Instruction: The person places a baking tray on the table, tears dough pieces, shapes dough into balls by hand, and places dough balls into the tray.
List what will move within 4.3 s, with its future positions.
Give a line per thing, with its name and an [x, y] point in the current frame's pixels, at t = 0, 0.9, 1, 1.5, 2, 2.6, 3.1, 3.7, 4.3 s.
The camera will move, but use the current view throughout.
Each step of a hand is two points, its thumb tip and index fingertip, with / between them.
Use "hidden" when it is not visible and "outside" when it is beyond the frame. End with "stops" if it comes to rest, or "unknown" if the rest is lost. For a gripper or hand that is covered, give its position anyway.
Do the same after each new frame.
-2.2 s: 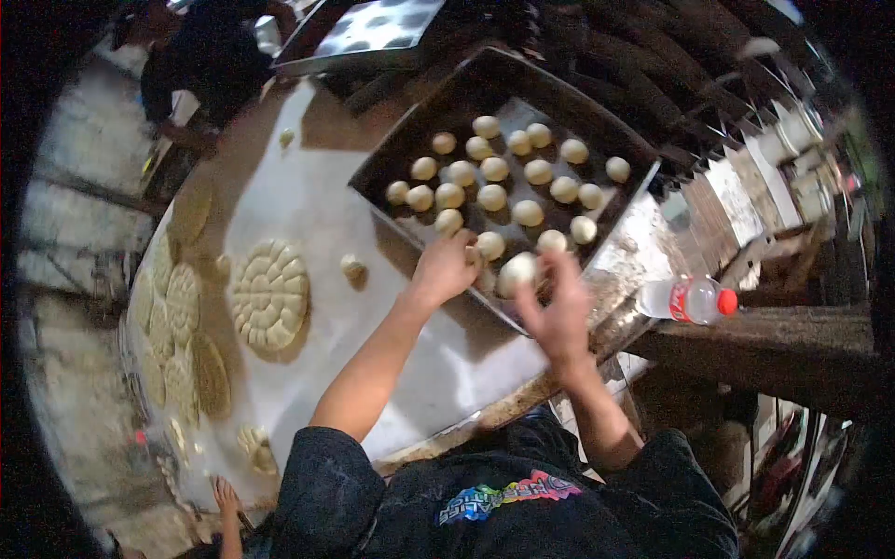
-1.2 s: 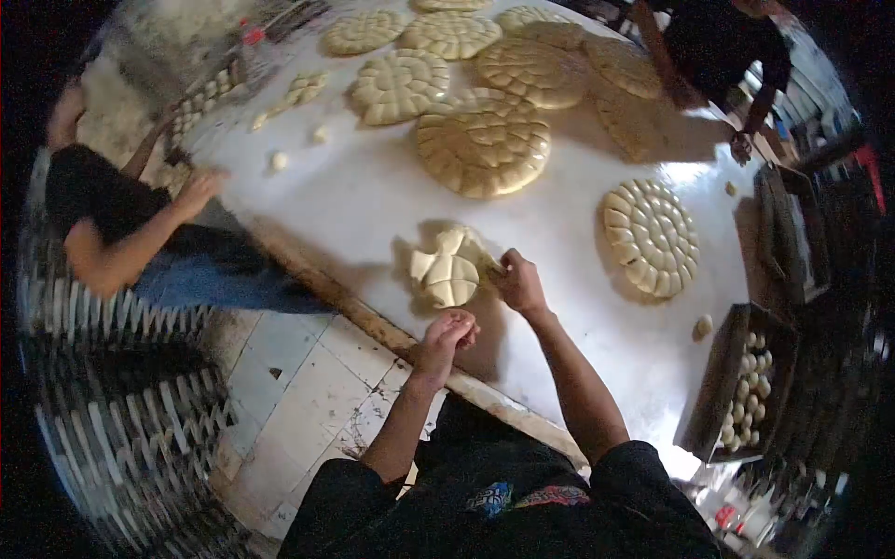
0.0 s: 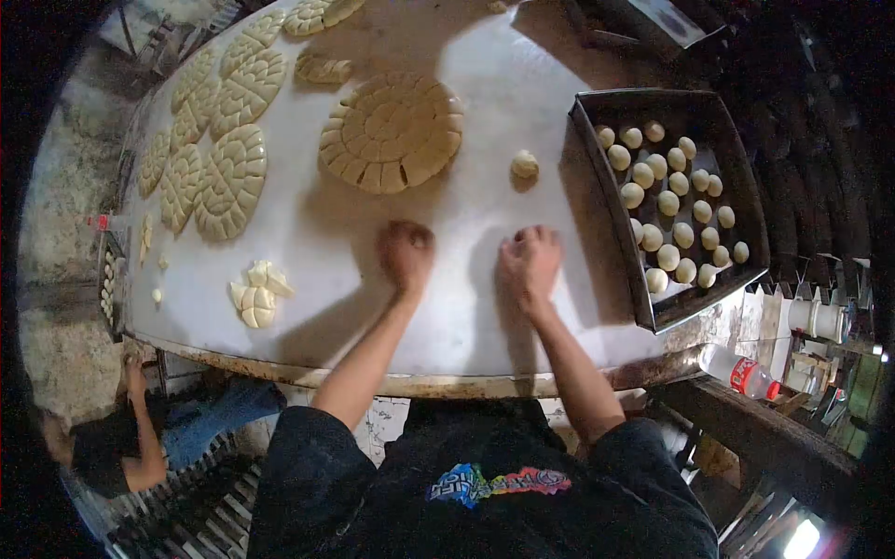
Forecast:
dough ball: [414, 245] [325, 284] [325, 254] [525, 163] [622, 137] hidden hidden [632, 136] [632, 136]
dough ball: [523, 246] [564, 320] [572, 291] [505, 344] [673, 274] hidden hidden [672, 261] [672, 261]
dough ball: hidden hidden hidden hidden hidden hidden hidden [417, 312] [351, 274]
dough ball: hidden hidden hidden hidden hidden hidden [290, 268] [506, 288] [540, 275]
left hand: [431, 238]/[420, 241] [327, 279]/[323, 278] [327, 252]/[324, 254] [581, 173]/[571, 149] [669, 149]/[657, 122] [345, 329]/[346, 329] [276, 308]/[275, 298] [448, 306]/[449, 295] [368, 253]/[350, 244]
right hand: [507, 248]/[520, 238] [549, 309]/[558, 305] [562, 282]/[571, 281] [520, 354]/[520, 336] [712, 297]/[711, 271] [399, 181]/[400, 172] [278, 276]/[285, 263] [511, 293]/[510, 280] [534, 275]/[545, 256]

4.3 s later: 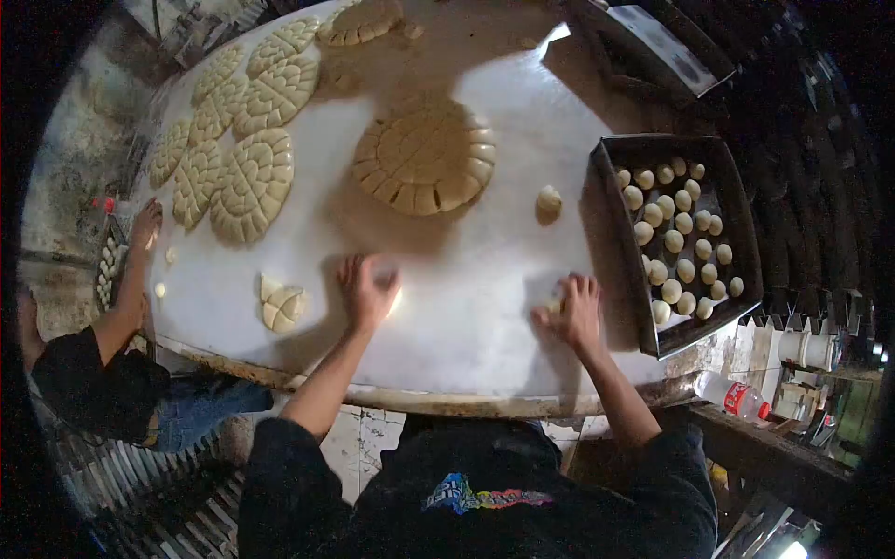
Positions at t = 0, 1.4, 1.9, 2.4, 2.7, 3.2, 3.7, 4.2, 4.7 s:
dough ball: [383, 291] [440, 313] [371, 281] [677, 165] [706, 175] [697, 172] stops
dough ball: [558, 303] [528, 305] [546, 320] [510, 386] [593, 362] [726, 209] stops
dough ball: hidden hidden hidden hidden hidden hidden hidden [292, 257] [315, 324]
left hand: [396, 272]/[379, 261] [441, 315]/[438, 315] [380, 277]/[377, 276] [741, 202]/[740, 181] [733, 207]/[740, 179] [508, 329]/[501, 304] [340, 356]/[347, 352] [282, 307]/[274, 304] [272, 290]/[265, 292]
right hand: [552, 303]/[564, 286] [501, 307]/[508, 306] [541, 330]/[549, 327] [568, 413]/[566, 389] [673, 392]/[682, 366] [780, 241]/[784, 242] [323, 291]/[326, 286] [287, 263]/[289, 248] [302, 328]/[293, 296]

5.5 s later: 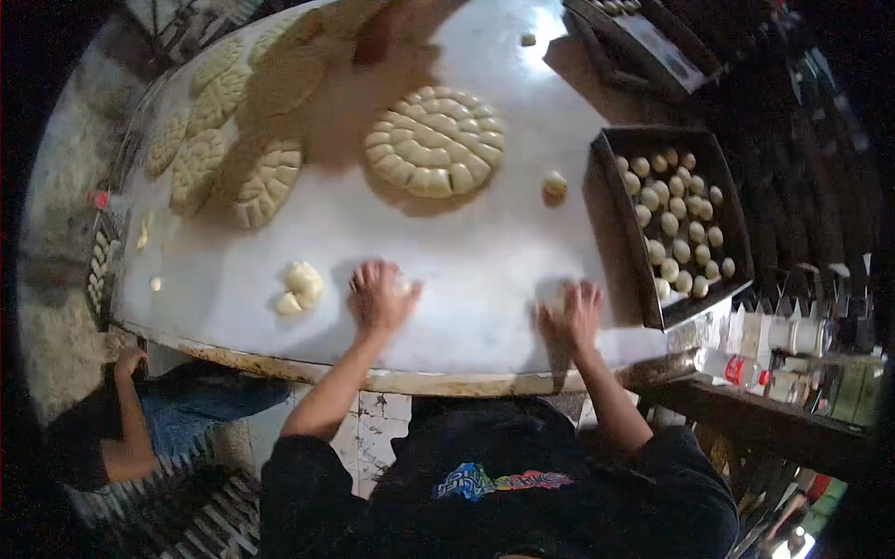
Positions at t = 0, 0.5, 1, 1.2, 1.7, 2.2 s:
dough ball: [399, 289] [396, 321] [410, 315] [359, 265] [361, 295] [429, 279]
dough ball: [559, 306] [568, 318] [531, 314] [579, 289] [557, 326] [535, 334]
left hand: [417, 284]/[398, 275] [404, 320]/[392, 315] [419, 311]/[413, 310] [368, 256]/[364, 256] [369, 290]/[366, 287] [436, 278]/[434, 265]
right hand: [543, 305]/[564, 281] [565, 315]/[570, 307] [521, 305]/[528, 304] [574, 281]/[580, 277] [550, 312]/[559, 308] [520, 342]/[530, 321]

